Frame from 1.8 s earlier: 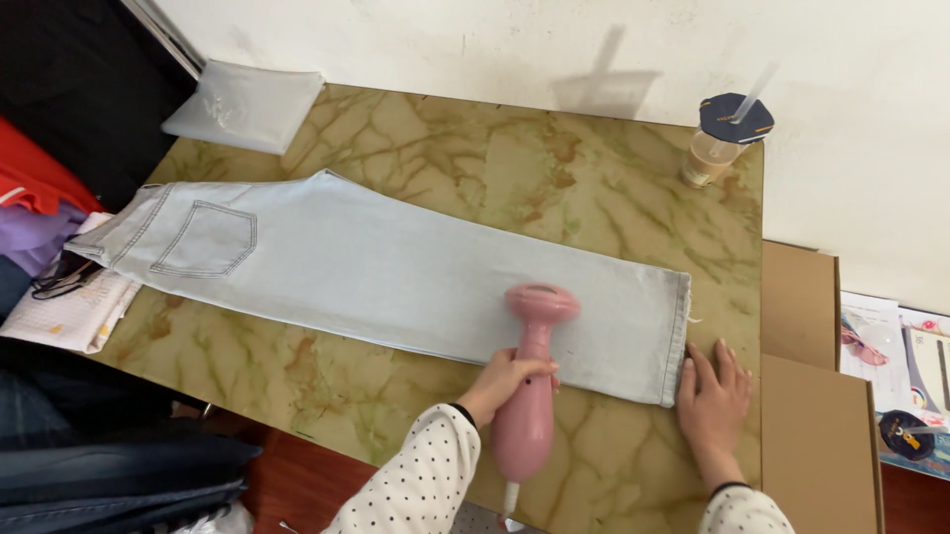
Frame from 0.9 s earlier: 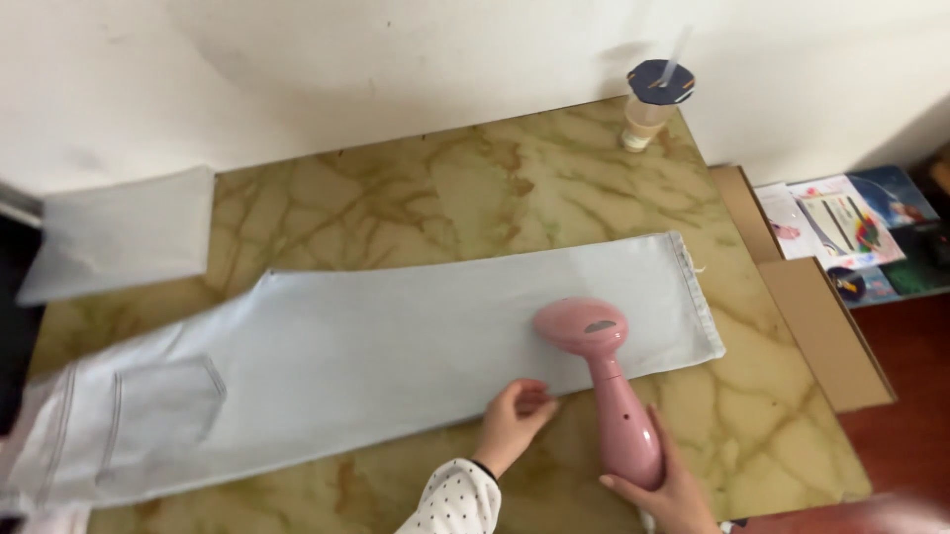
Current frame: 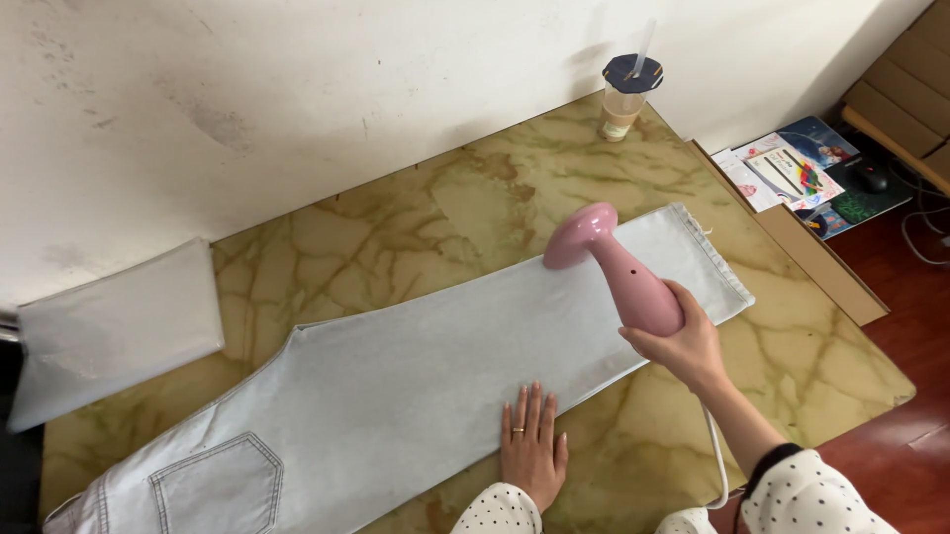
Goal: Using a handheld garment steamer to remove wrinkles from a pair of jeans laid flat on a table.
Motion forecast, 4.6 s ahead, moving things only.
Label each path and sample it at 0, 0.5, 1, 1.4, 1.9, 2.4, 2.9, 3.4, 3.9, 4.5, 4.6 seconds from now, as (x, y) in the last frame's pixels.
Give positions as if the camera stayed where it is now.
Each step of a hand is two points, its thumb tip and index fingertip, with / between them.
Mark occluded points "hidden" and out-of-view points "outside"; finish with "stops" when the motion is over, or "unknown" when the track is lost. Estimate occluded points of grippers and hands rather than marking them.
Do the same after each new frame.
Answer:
pink handheld garment steamer: (623, 273) (650, 316) (635, 322) (628, 330) (624, 314) (628, 329) (613, 307) (644, 352) (651, 375) (690, 400) (683, 381)
left hand: (564, 434)/(552, 394) (564, 436)/(568, 400) (562, 438)/(568, 403) (563, 439)/(569, 402) (562, 437)/(568, 402) (565, 434)/(570, 400) (564, 435)/(569, 399) (564, 433)/(570, 397) (565, 429)/(559, 391) (587, 411)/(569, 373) (598, 411)/(579, 368)
right hand: (629, 334)/(657, 286) (660, 383)/(692, 327) (648, 389)/(673, 332) (638, 397)/(661, 341) (637, 382)/(664, 324) (636, 395)/(665, 339) (628, 373)/(652, 320) (660, 434)/(691, 368) (671, 456)/(697, 384) (717, 483)/(732, 405) (706, 460)/(728, 381)

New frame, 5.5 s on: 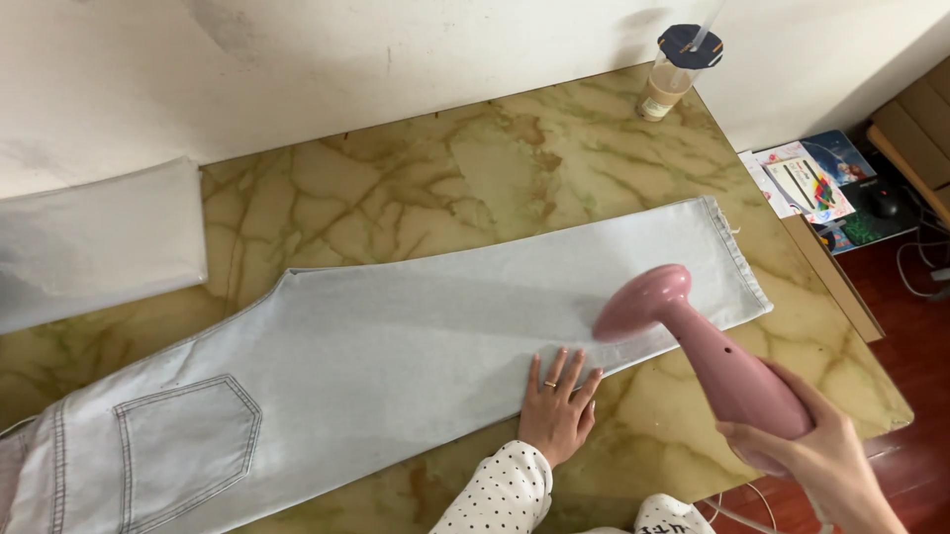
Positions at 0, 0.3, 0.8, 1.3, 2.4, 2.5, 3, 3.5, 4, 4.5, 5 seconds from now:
pink handheld garment steamer: (711, 352) (629, 274) (703, 388) (581, 265) (619, 354) (613, 346) (579, 315) (620, 350) (701, 415) (648, 270) (633, 319)
left hand: (594, 403)/(603, 370) (593, 401)/(601, 369) (582, 410)/(578, 375) (567, 421)/(565, 383) (567, 420)/(563, 390) (566, 418)/(563, 388) (566, 419)/(562, 389) (566, 421)/(555, 394) (564, 415)/(555, 386) (597, 415)/(592, 373) (600, 413)/(597, 374)
right hand: (719, 425)/(749, 358) (632, 340)/(664, 287) (715, 469)/(742, 393) (583, 331)/(618, 274) (629, 426)/(655, 353) (614, 411)/(644, 344) (588, 387)/(618, 322) (633, 427)/(661, 355) (714, 490)/(746, 414) (643, 330)/(680, 285) (636, 387)/(668, 327)

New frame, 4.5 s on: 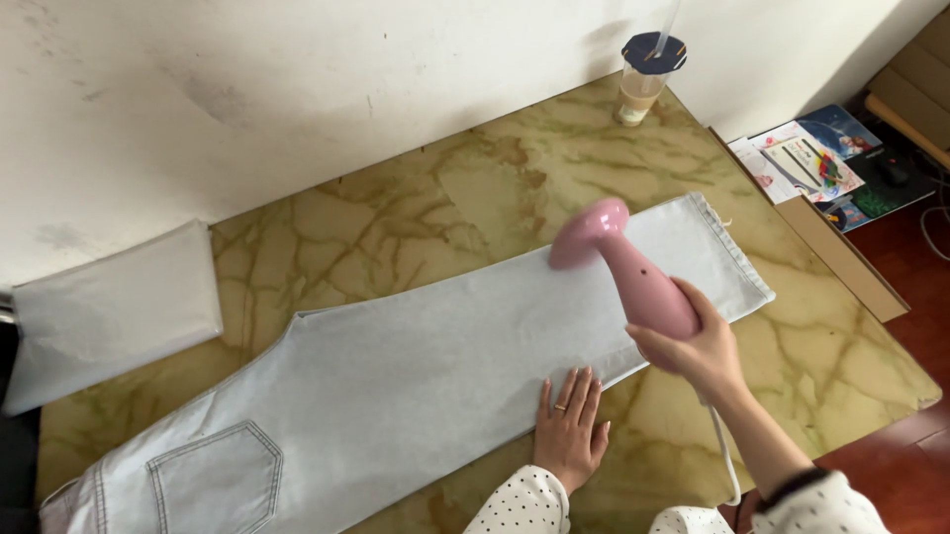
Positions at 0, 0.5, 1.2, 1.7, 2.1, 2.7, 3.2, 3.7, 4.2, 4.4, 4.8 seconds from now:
pink handheld garment steamer: (632, 273) (623, 322) (609, 332) (652, 357) (632, 289) (719, 384) (662, 277) (728, 306) (769, 314) (784, 319) (743, 241)
left hand: (609, 422)/(599, 380) (611, 419)/(603, 381) (614, 418)/(607, 378) (617, 419)/(615, 388) (609, 427)/(611, 396) (608, 429)/(611, 398) (602, 425)/(607, 392) (643, 398)/(641, 360) stops
right hand: (634, 333)/(668, 284) (632, 391)/(660, 327) (621, 400)/(646, 334) (666, 335)/(616, 321) (631, 347)/(666, 302) (726, 456)/(760, 390) (669, 339)/(700, 289) (738, 372)/(767, 321) (793, 379)/(806, 318) (809, 387)/(827, 327) (761, 302)/(776, 251)

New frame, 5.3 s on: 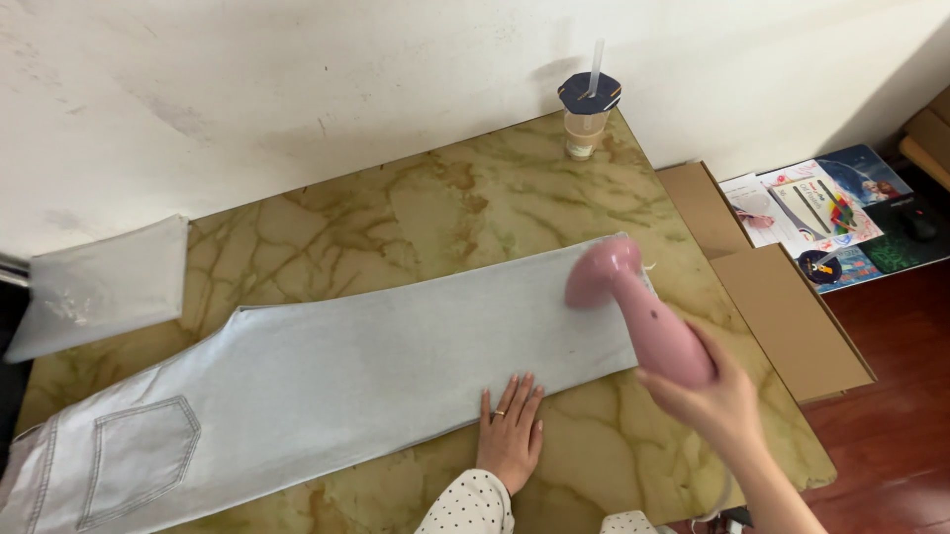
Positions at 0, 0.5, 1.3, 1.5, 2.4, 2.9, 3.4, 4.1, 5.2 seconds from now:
pink handheld garment steamer: (643, 314) (685, 373) (485, 383) (430, 316) (391, 335) (409, 416) (376, 375) (349, 337) (416, 487)
left hand: (540, 421)/(542, 387) (541, 419)/(543, 386) (440, 444)/(443, 409) (429, 459)/(431, 422) (433, 466)/(431, 427) (439, 466)/(440, 426) (437, 466)/(438, 426) (408, 487)/(402, 442) (383, 484)/(388, 462)
right hand: (644, 378)/(684, 325) (696, 444)/(731, 376) (486, 456)/(528, 386) (419, 377)/(470, 324) (374, 397)/(434, 345) (389, 489)/(445, 424) (355, 444)/(414, 384) (331, 399)/(392, 345) outside/(452, 490)

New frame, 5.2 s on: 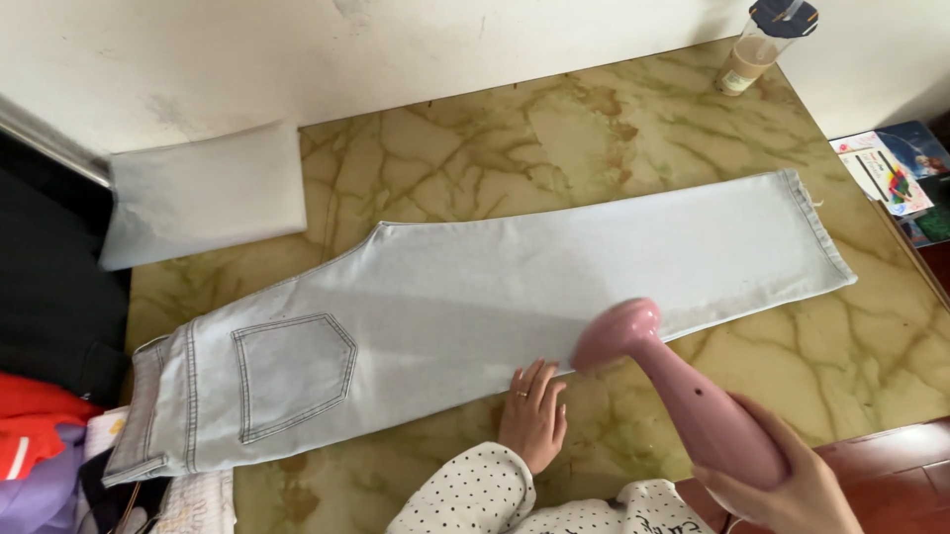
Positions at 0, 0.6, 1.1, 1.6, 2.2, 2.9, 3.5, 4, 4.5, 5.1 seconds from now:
pink handheld garment steamer: (684, 392) (675, 316) (675, 352) (595, 258) (612, 313) (622, 361) (536, 263) (591, 385) (495, 267) (510, 304)
left hand: (564, 405)/(563, 385) (580, 401)/(576, 359) (573, 396)/(568, 357) (546, 402)/(544, 363) (549, 406)/(546, 366) (548, 403)/(546, 363) (549, 411)/(545, 365) (499, 395)/(507, 363) (497, 402)/(505, 369) (489, 413)/(501, 382)
right hand: (697, 469)/(722, 394) (680, 391)/(712, 328) (685, 428)/(717, 362) (594, 317)/(632, 269) (618, 382)/(650, 321) (634, 432)/(660, 360) (544, 324)/(577, 266) (493, 341)/(517, 331) (484, 325)/(538, 275) (496, 366)/(547, 312)

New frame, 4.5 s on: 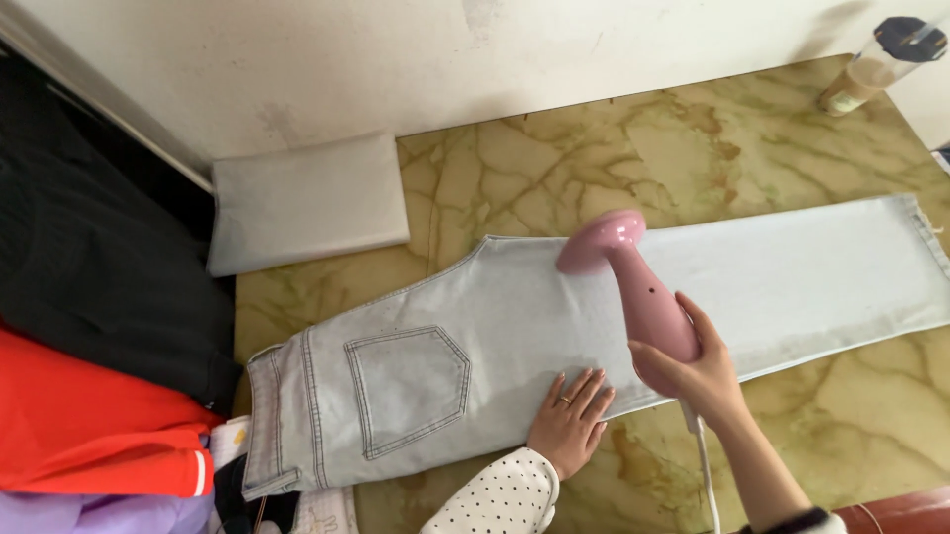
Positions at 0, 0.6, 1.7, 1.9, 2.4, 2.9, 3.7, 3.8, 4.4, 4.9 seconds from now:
pink handheld garment steamer: (638, 289) (657, 328) (662, 356) (711, 415) (681, 340) (688, 360) (736, 384) (775, 419) (685, 260) (796, 436)
left hand: (604, 423)/(613, 389) (594, 434)/(606, 403) (586, 434)/(600, 403) (585, 435)/(599, 404) (586, 432)/(602, 404) (590, 434)/(600, 404) (624, 433)/(627, 401) (649, 439)/(650, 400) (655, 445)/(657, 404) (660, 448)/(660, 406)
right hand: (638, 350)/(678, 298) (654, 394)/(691, 337) (663, 426)/(702, 366) (719, 494)/(741, 416) (683, 404)/(711, 347) (695, 410)/(714, 344) (777, 417)/(758, 394) (804, 490)/(811, 428) (690, 316)/(715, 271) (678, 389)/(743, 343)

